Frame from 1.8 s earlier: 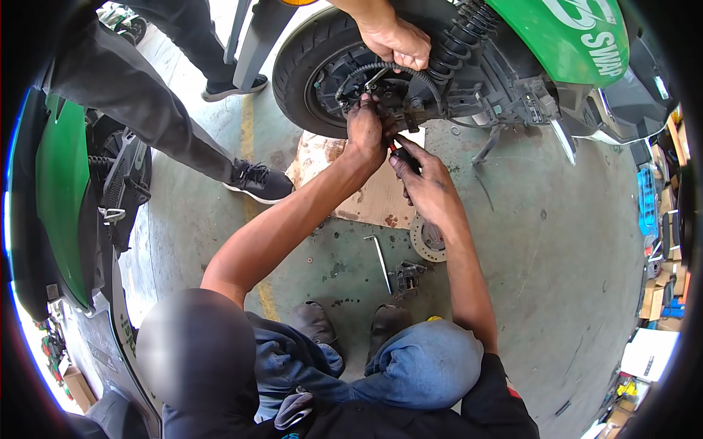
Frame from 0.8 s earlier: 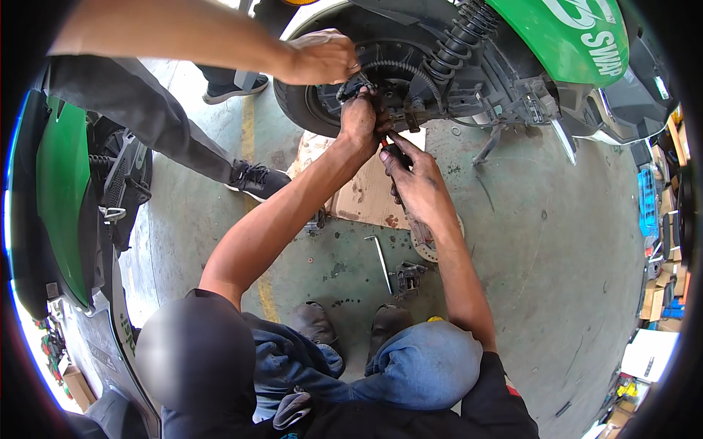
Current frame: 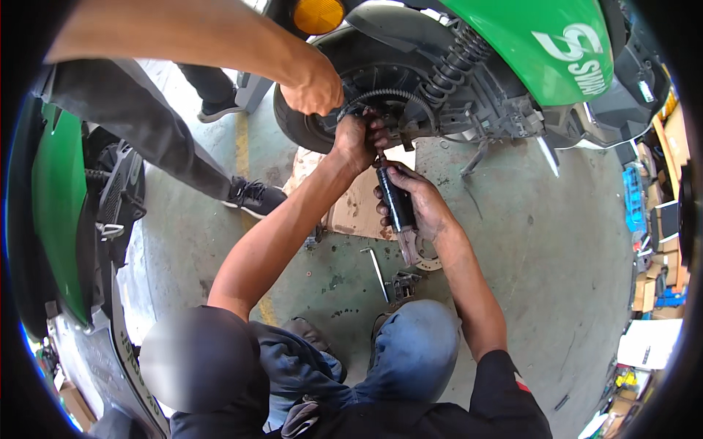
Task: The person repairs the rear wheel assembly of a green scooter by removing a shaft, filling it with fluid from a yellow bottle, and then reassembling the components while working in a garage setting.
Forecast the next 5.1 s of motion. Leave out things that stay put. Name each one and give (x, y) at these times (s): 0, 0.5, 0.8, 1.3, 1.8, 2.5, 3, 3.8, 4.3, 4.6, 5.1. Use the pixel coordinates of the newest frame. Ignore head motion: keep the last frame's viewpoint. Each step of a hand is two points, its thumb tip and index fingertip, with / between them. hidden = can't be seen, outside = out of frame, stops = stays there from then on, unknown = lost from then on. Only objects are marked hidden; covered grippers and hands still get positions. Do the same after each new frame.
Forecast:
left hand: (371, 119)/(370, 113) (382, 122)/(383, 121) (378, 125)/(382, 121) (376, 127)/(376, 118) (375, 116)/(385, 118) stops

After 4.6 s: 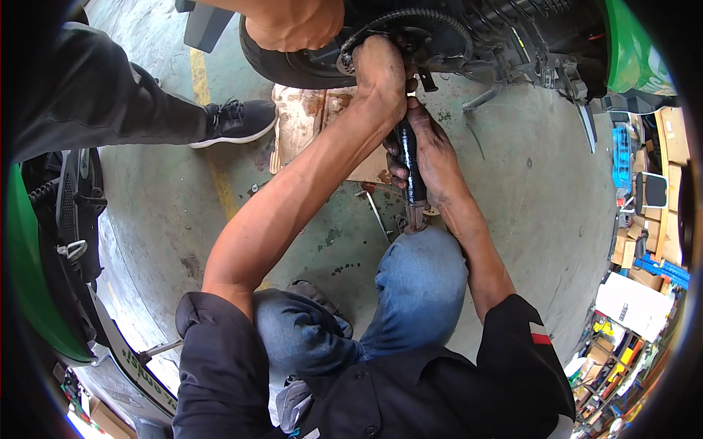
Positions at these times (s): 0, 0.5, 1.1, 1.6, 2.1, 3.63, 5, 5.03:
black cylindrical syringe pump: (411, 168) (410, 169) (405, 167) (402, 165) (424, 154) (418, 165) hidden hidden
yellow fluid bottle: hidden hidden (464, 297) (464, 297) hidden hidden (479, 219) (488, 218)
left hand: (393, 54)/(399, 45) (393, 51)/(402, 47) (389, 54)/(392, 48) (379, 42)/(396, 47) (383, 45)/(399, 40) (382, 55)/(392, 58) (415, 184)/(402, 140) (418, 186)/(406, 144)
right hand: (419, 98)/(394, 123) (418, 100)/(399, 127) (411, 100)/(393, 125) (409, 99)/(391, 125) (419, 97)/(403, 118) (411, 118)/(401, 128) (428, 140)/(439, 121) (429, 142)/(439, 118)

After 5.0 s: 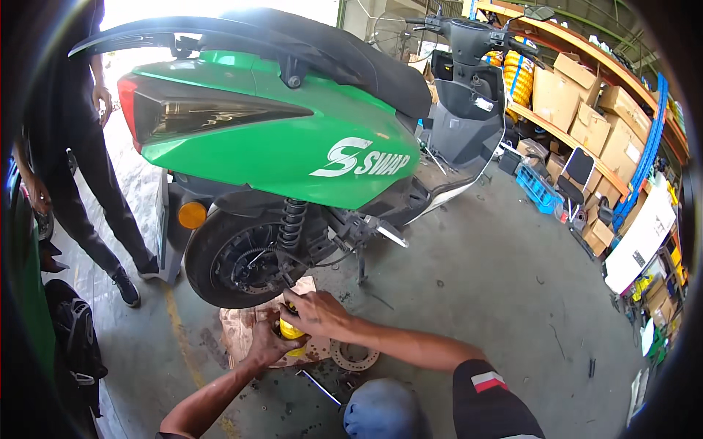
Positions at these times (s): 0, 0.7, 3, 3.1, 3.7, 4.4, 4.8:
black cylindrical syringe pump: hidden hidden (272, 259) (273, 261) (281, 282) (275, 286) (274, 288)
yellow fluid bottle: (292, 333) (265, 324) (274, 325) (275, 324) (282, 332) stops
left hand: (299, 345)/(286, 324) (292, 332)/(282, 309) (297, 335)/(291, 314) (298, 333)/(291, 313) (302, 342)/(294, 317) stops
right hand: (278, 315)/(285, 300) (318, 348)/(311, 340) (260, 264)/(266, 224) (256, 259)/(269, 218) (281, 241)/(262, 245) (270, 246)/(254, 236) (269, 248)/(253, 244)

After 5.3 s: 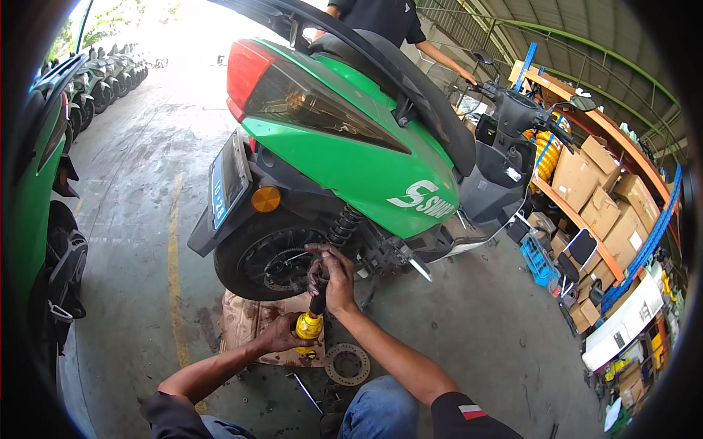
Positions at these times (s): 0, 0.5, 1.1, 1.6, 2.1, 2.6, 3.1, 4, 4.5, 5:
right hand: (326, 253)/(309, 249) (324, 254)/(306, 251) (322, 255)/(303, 253) (320, 255)/(303, 254) (319, 255)/(300, 256) stops

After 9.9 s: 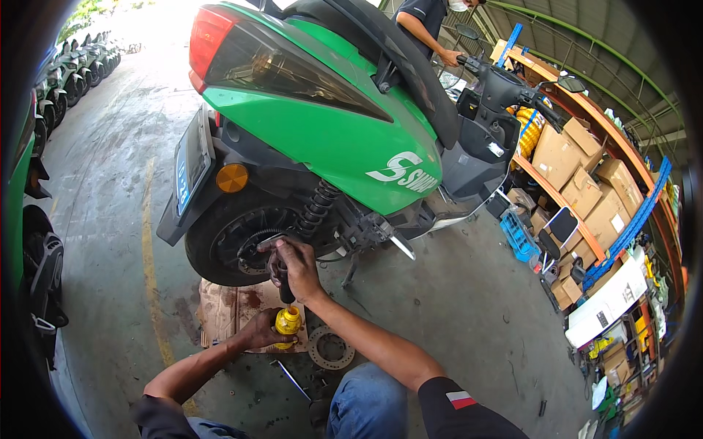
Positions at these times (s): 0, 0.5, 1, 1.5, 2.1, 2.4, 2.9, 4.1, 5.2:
black cylindrical syringe pump: (286, 277) (279, 273) (302, 273) (297, 293) (333, 285) (348, 281) (349, 277) (336, 256) (338, 245)
yellow fluid bottle: (287, 325) (281, 324) (278, 300) (270, 282) (291, 279) (295, 280) (294, 281) (275, 324) (293, 323)
left hand: (297, 343)/(292, 321) (292, 340)/(286, 311) (286, 318)/(283, 282) (283, 299)/(277, 260) (297, 291)/(297, 256) (301, 294)/(302, 258) (301, 296)/(301, 260) (275, 327)/(316, 300) (300, 318)/(316, 291)
right hand: (280, 241)/(263, 251) (279, 236)/(261, 247) (313, 251)/(299, 215) (356, 326)/(305, 273) (431, 278)/(371, 269) (452, 272)/(385, 265) (459, 257)/(380, 245) (390, 201)/(337, 196) (374, 196)/(340, 208)

